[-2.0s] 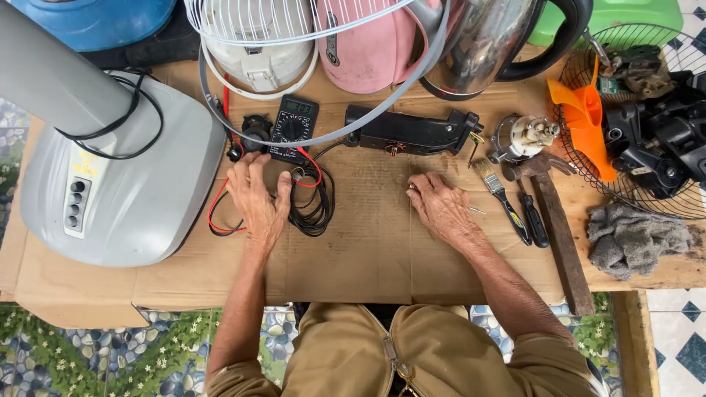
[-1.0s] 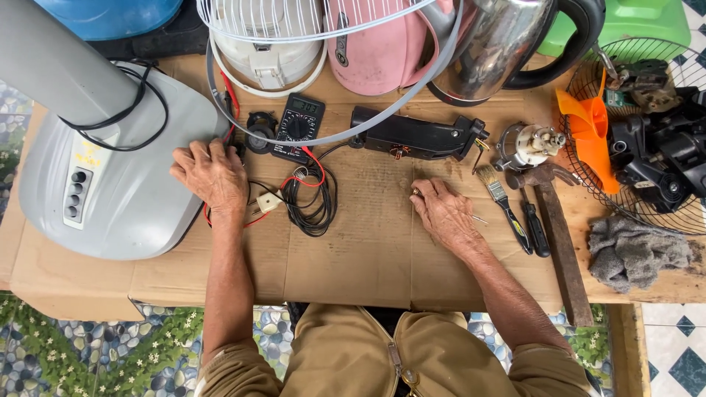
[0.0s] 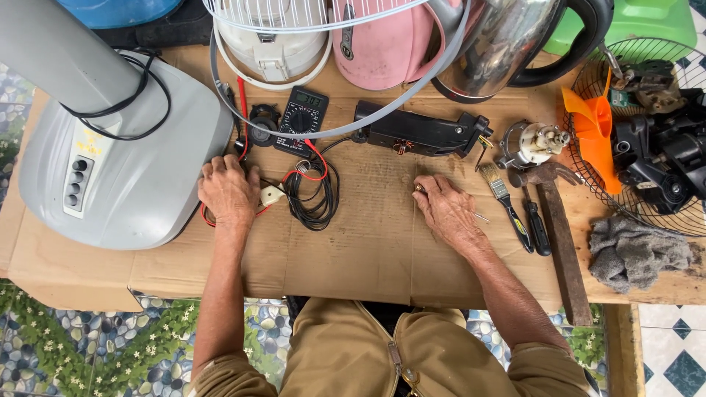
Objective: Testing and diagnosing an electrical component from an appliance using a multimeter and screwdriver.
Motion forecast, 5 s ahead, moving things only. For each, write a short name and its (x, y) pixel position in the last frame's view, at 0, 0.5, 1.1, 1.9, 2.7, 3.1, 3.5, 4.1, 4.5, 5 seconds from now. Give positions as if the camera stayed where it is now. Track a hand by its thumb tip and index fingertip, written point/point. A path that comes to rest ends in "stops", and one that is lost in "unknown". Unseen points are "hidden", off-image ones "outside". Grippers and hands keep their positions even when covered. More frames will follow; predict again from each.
black digital multimeter: (301, 120) (301, 120) (301, 120) (301, 120) (301, 120) (306, 119) (318, 128) (322, 124) (303, 126) (299, 135)
clear-handled tester screwdriver: (450, 203) (450, 203) (450, 203) (449, 202) (450, 204) (450, 204) (450, 204) (450, 203) (452, 204) (468, 168)
coiled black power cord with cream plug: (313, 197) (313, 197) (313, 197) (313, 197) (313, 197) (313, 197) (320, 214) (329, 223) stops
left hand: (253, 173)/(235, 167) (225, 183)/(220, 180) (271, 189)/(268, 186) (244, 148)/(236, 137) (319, 151)/(298, 130) (317, 147)/(300, 131) (309, 148)/(304, 131) (335, 146)/(321, 114) (319, 147)/(301, 117) (371, 146)/(375, 97)
right hand: (416, 195)/(416, 183) (417, 194)/(417, 182) (418, 195)/(418, 183) (415, 196)/(416, 182) (415, 198)/(417, 182) (414, 198)/(416, 182) (415, 198)/(417, 181) (415, 197)/(417, 181) (417, 199)/(417, 181) (460, 167)/(465, 154)

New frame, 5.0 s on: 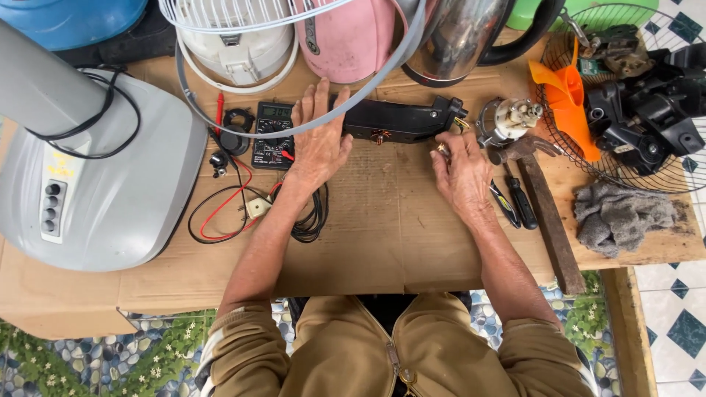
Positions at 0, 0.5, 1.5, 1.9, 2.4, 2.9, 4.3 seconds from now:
black plastic fan neck housing with wires: (395, 120) (392, 123) (383, 142) (384, 134) (380, 125) (382, 134) (381, 137)
clear-handled tester screwdriver: (445, 150) (460, 144) (454, 153) (455, 127) (508, 107) (432, 137) (418, 163)
left hand: (347, 140)/(344, 90) (345, 149)/(343, 103) (339, 151)/(325, 113) (342, 155)/(330, 116) (340, 150)/(331, 108) (340, 153)/(329, 113) (339, 159)/(329, 114)
right hand: (437, 151)/(440, 137) (450, 150)/(461, 136) (439, 147)/(442, 148) (442, 129)/(446, 135) (504, 106)/(496, 95) (432, 141)/(434, 126) (406, 171)/(418, 161)

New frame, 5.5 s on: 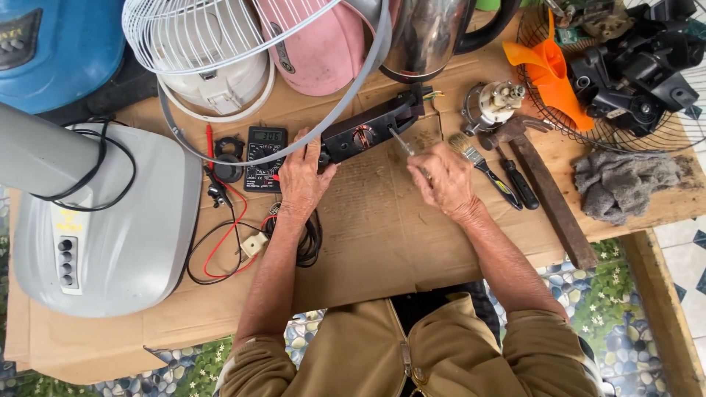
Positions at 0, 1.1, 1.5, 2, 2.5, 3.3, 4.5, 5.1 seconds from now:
clear-handled tester screwdriver: (410, 152) (423, 148) (419, 155) (412, 164) (406, 162) (395, 153) (398, 151) (401, 153)
right hand: (412, 166)/(415, 162) (423, 151)/(429, 144) (424, 165)/(426, 158) (416, 172)/(415, 165) (406, 172)/(413, 169) (406, 167)/(412, 177) (413, 170)/(414, 171) (409, 167)/(417, 171)

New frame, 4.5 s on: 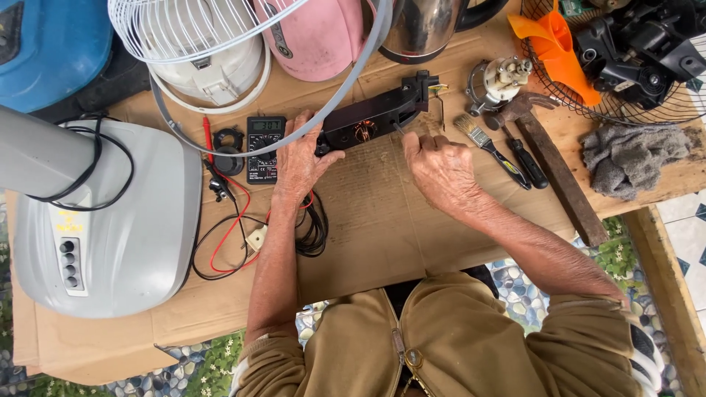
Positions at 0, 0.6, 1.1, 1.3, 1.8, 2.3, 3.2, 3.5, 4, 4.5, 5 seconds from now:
clear-handled tester screwdriver: (403, 133) (406, 135) (403, 135) (408, 139) (402, 162) (373, 156) (352, 149) (352, 149) (360, 153) (390, 149) (454, 121)
right hand: (419, 153)/(420, 154) (414, 150)/(422, 154) (410, 152)/(416, 155) (411, 153)/(426, 154) (409, 173)/(414, 164) (379, 166)/(385, 161) (361, 167)/(364, 164) (367, 171)/(367, 161) (365, 166)/(379, 174) (402, 161)/(403, 153) (451, 135)/(462, 129)

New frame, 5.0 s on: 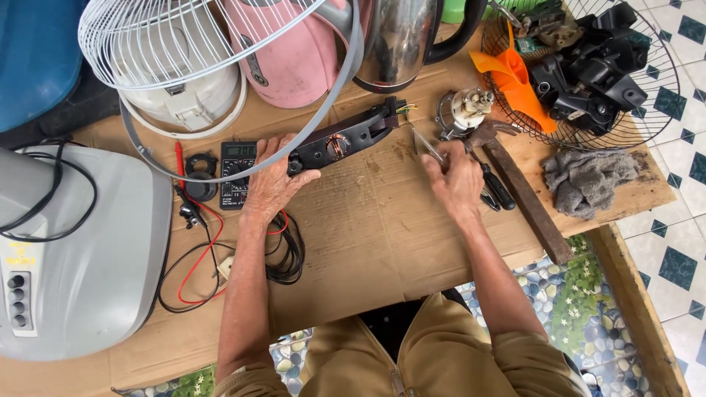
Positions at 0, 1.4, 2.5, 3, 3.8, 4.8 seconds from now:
black plastic fan neck housing with wires: (344, 141) (335, 154) (343, 155) stops
clear-handled tester screwdriver: (428, 147) (444, 129) (441, 120) (454, 141) (442, 144) (443, 158)
left hand: (322, 171)/(297, 137) (311, 190)/(295, 158) (316, 185)/(302, 140) (317, 181)/(294, 142) (320, 178)/(287, 149) (318, 185)/(293, 142)
right hand: (426, 160)/(436, 154) (459, 127)/(456, 139) (456, 124)/(459, 129) (457, 148)/(465, 141) (454, 151)/(459, 147) (452, 170)/(456, 164)

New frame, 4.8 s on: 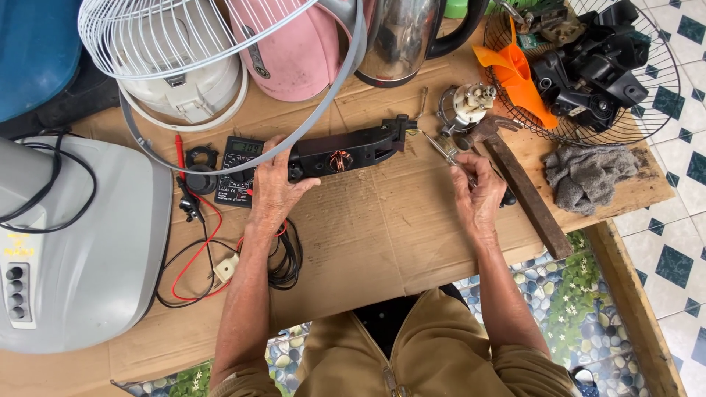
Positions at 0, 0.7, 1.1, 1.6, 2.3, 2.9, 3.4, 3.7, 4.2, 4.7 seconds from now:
red test probe: (180, 152) (180, 152) (180, 152) (180, 152) (187, 189) (325, 183) (405, 161) (450, 146) (434, 156) (431, 157)
black test probe: (189, 196) (189, 196) (189, 196) (195, 205) (137, 230) (375, 268) (325, 234) (313, 185) (287, 169) (295, 170)
clear-handled tester screwdriver: (445, 153) (439, 172) (437, 171) (438, 169) (445, 173) (444, 176) (444, 176) (444, 176) hidden hidden
left hand: (318, 179)/(293, 136) (324, 178)/(301, 135) (313, 205)/(286, 180) (231, 219)/(194, 218) (163, 246)/(169, 268) (358, 257)/(362, 252) (340, 240)/(344, 231) (299, 209)/(301, 196) (280, 192)/(276, 186) (286, 192)/(282, 187)
right hand: (453, 165)/(457, 159) (443, 186)/(449, 178) (445, 186)/(452, 178) (449, 184)/(452, 177) (458, 181)/(460, 178) (372, 206)/(336, 221) (418, 170)/(400, 171) (453, 161)/(453, 155) (438, 169)/(442, 167) (435, 171)/(440, 169)

